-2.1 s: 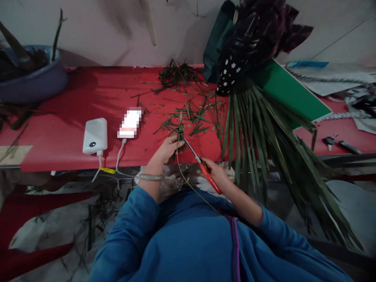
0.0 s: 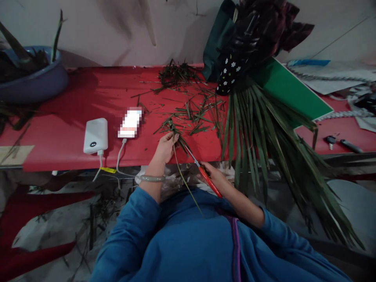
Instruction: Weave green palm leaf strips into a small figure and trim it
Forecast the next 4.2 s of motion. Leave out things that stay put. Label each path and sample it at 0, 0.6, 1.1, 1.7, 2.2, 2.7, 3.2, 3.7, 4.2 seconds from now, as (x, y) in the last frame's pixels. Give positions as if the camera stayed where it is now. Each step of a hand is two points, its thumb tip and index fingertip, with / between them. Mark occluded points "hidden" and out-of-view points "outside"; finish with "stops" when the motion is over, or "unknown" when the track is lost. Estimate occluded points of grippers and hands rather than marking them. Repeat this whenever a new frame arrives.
red and yellow scissors: (201, 170) (209, 173) (208, 175) (208, 176) (208, 177) (204, 173) stops
right hand: (198, 175)/(196, 165) (205, 180)/(205, 167) (204, 182)/(203, 169) (203, 182)/(202, 170) (203, 184)/(202, 172) (200, 179)/(199, 167) stops

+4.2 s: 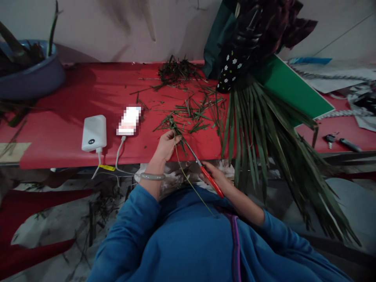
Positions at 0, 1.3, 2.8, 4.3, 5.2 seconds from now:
red and yellow scissors: (203, 168) (202, 167) (202, 161) (206, 172) (205, 169)
right hand: (199, 175)/(197, 165) (198, 174)/(198, 164) (197, 166)/(197, 157) (203, 178)/(201, 165) (200, 175)/(200, 163)

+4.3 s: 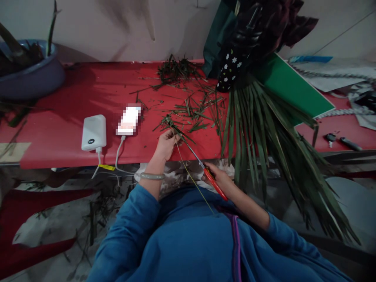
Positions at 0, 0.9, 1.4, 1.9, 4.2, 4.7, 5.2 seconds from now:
red and yellow scissors: (206, 172) (205, 169) (205, 168) (204, 166) (199, 160) hidden hidden
woven palm leaf figure: (173, 127) (174, 127) (174, 127) (174, 126) (181, 129) stops
left hand: (183, 135)/(178, 135) (182, 135)/(179, 136) (182, 135)/(177, 135) (182, 135)/(179, 136) (186, 141)/(185, 141) stops
right hand: (203, 177)/(201, 164) (200, 175)/(200, 163) (201, 174)/(201, 162) (200, 172)/(199, 161) (196, 167)/(195, 156) unknown

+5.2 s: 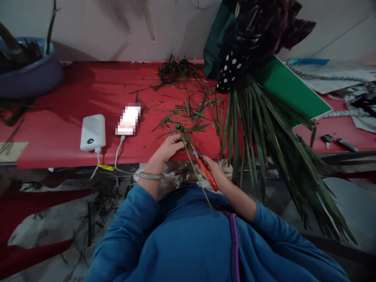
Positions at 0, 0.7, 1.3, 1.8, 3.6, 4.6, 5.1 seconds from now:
red and yellow scissors: hidden (202, 166) (213, 169) (213, 132) (208, 132) (214, 144) (200, 152)
woven palm leaf figure: (182, 132) (178, 127) (181, 130) (180, 129) (172, 132) (174, 132) (164, 129)
left hand: (187, 144)/(186, 144) (183, 135)/(181, 139) (179, 134)/(178, 137) (177, 133)/(176, 137) (183, 138)/(181, 133) (183, 134)/(178, 127) (173, 128)/(165, 123)

